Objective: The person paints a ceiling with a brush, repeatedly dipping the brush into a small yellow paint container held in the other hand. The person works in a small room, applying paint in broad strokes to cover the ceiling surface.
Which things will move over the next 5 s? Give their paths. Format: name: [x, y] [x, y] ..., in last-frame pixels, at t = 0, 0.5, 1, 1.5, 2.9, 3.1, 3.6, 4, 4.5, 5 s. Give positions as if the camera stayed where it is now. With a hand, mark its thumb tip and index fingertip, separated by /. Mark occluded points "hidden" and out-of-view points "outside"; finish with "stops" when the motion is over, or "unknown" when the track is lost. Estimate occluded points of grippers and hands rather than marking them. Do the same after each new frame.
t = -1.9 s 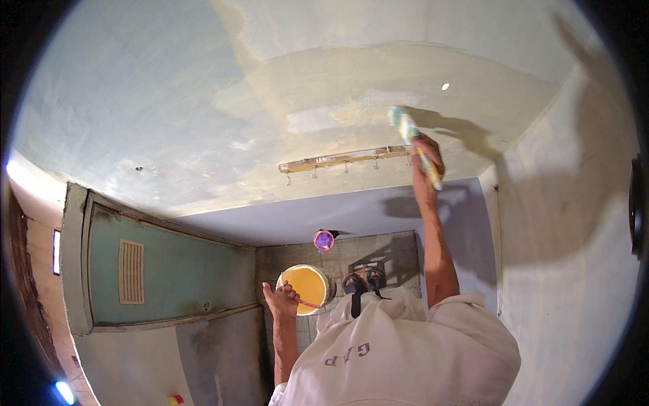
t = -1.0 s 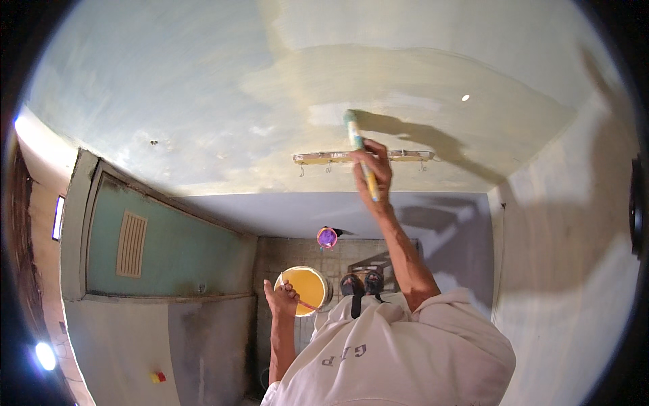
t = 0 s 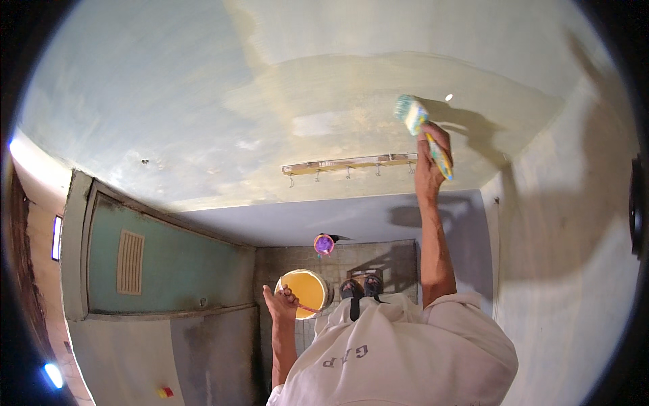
paintbrush with teal bristles and yellow handle: [425, 135] [352, 137] [454, 145] [402, 127] [402, 151] [405, 154] [419, 157] [339, 161] [394, 151] [305, 157]
right hand: [421, 136]/[422, 128] [343, 143]/[344, 130] [448, 143]/[454, 135] [394, 130]/[398, 121] [395, 160]/[394, 147] [400, 160]/[400, 152] [413, 162]/[413, 153] [336, 167]/[329, 160] [384, 152]/[383, 144] [302, 163]/[296, 156]

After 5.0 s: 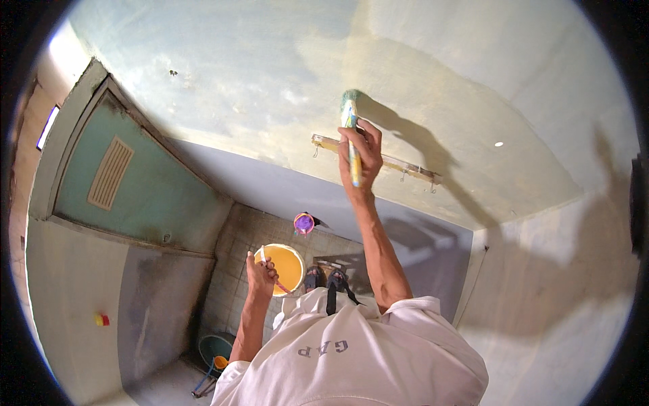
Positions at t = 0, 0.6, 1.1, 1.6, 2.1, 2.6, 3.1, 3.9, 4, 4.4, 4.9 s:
paintbrush with teal bristles and yellow handle: [352, 135] [372, 140] [369, 131] [351, 137] [389, 154] [344, 146] [421, 175] [340, 144] [354, 141] [359, 146] [403, 167]
right hand: [345, 139]/[344, 130] [358, 148]/[358, 135] [360, 138]/[359, 130] [340, 146]/[338, 133] [381, 159]/[382, 149] [335, 151]/[334, 139] [411, 177]/[414, 167] [330, 145]/[331, 137] [345, 142]/[346, 135] [346, 145]/[347, 138] [395, 170]/[398, 162]

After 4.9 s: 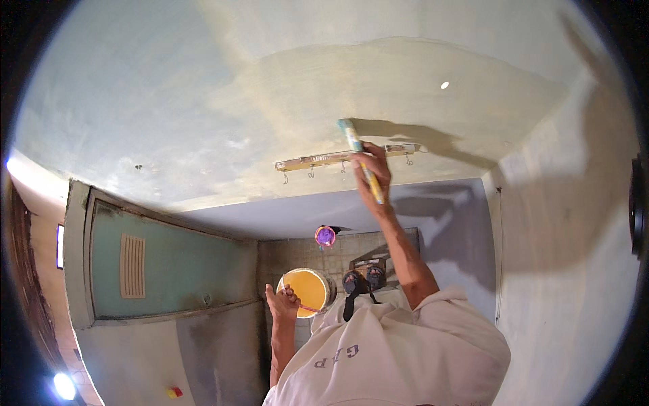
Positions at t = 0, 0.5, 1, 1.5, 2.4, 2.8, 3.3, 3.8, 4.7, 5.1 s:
paintbrush with teal bristles and yellow handle: [361, 158] [421, 157] [379, 161] [336, 168] [375, 232] [306, 259] [305, 257] [297, 255] [432, 145] [587, 115]
white bucket of yellow paint: [305, 292] [305, 288] [307, 287] [303, 290] [300, 287] [296, 283] [290, 284] [287, 286] [296, 273] [297, 274]
left hand: [265, 283]/[286, 286] [265, 276]/[287, 280] [267, 275]/[287, 279] [266, 275]/[287, 280] [265, 261]/[290, 270] [252, 251]/[288, 253] [242, 251]/[280, 250] [233, 256]/[266, 257] [245, 255]/[272, 257] [253, 254]/[274, 260]
right hand: [355, 164]/[353, 156] [412, 159]/[413, 150] [370, 166]/[371, 157] [332, 176]/[330, 167] [374, 233]/[375, 223] [297, 260]/[303, 253] [286, 257]/[282, 250] [297, 257]/[303, 254] [450, 147]/[440, 139] [593, 113]/[590, 114]

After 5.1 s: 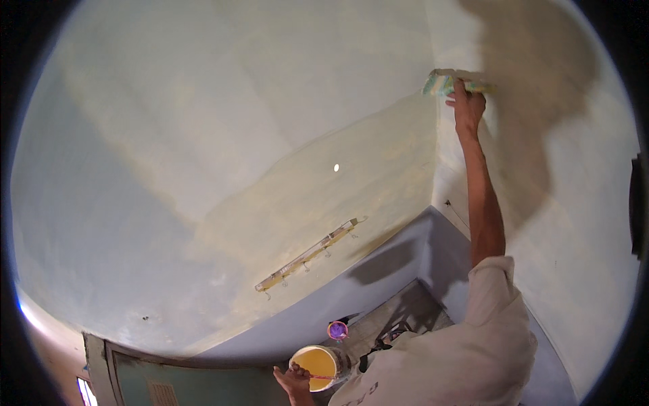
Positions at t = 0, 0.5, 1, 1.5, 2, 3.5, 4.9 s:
paintbrush with teal bristles and yellow handle: [455, 86] [450, 31] [451, 60] [454, 61] [454, 56] [435, 0] [456, 72]
white bucket of yellow paint: [316, 367] [316, 368] [324, 364] [323, 366] [326, 370] [331, 365] [329, 365]
left hand: [271, 366]/[291, 364] [272, 370]/[293, 367] [279, 365]/[299, 363] [279, 368]/[300, 364] [281, 372]/[301, 369] [292, 366]/[312, 364] [290, 365]/[309, 365]
right hand: [456, 80]/[458, 82] [448, 27]/[449, 34] [445, 52]/[446, 63] [449, 54]/[449, 64] [448, 50]/[449, 61] outside/[439, 1] [452, 74]/[453, 67]

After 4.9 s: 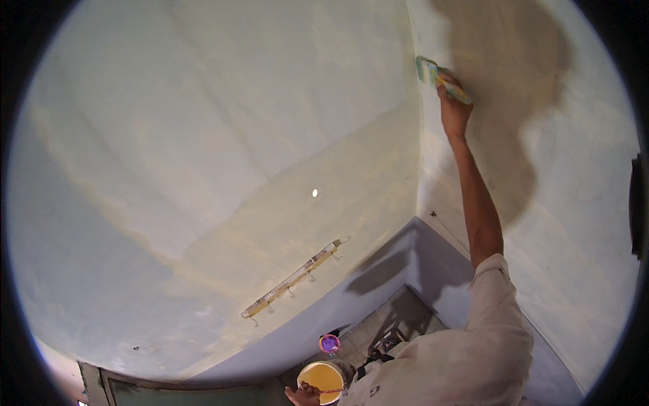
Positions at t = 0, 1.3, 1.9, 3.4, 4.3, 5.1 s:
paintbrush with teal bristles and yellow handle: [442, 80] [434, 108] [442, 102] [420, 114] [428, 82] [427, 87]
right hand: [438, 83]/[439, 75] [430, 113]/[431, 104] [439, 106]/[440, 98] [419, 119]/[419, 110] [421, 87]/[423, 77] [420, 91]/[422, 81]

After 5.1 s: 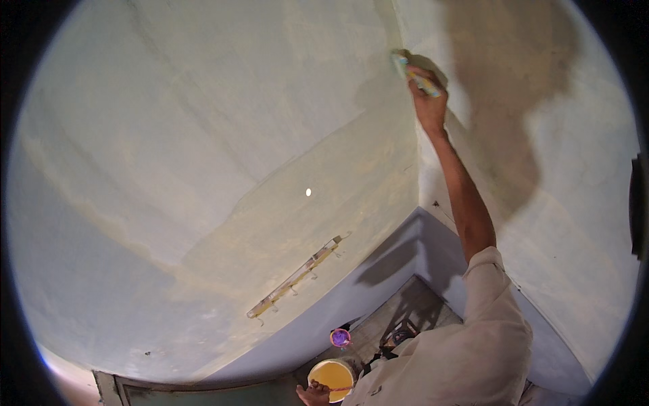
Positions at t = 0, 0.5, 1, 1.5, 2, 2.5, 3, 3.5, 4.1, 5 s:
paintbrush with teal bristles and yellow handle: [416, 75] [414, 74] [391, 117] [432, 95] [430, 100] [429, 33] outside [383, 7] [412, 3] [413, 28]
right hand: [409, 80]/[410, 69] [414, 76]/[413, 68] [388, 121]/[388, 110] [431, 99]/[432, 90] [426, 106]/[427, 97] [423, 38]/[424, 32] [400, 0]/outside [391, 5]/outside [409, 5]/outside [402, 32]/[404, 24]

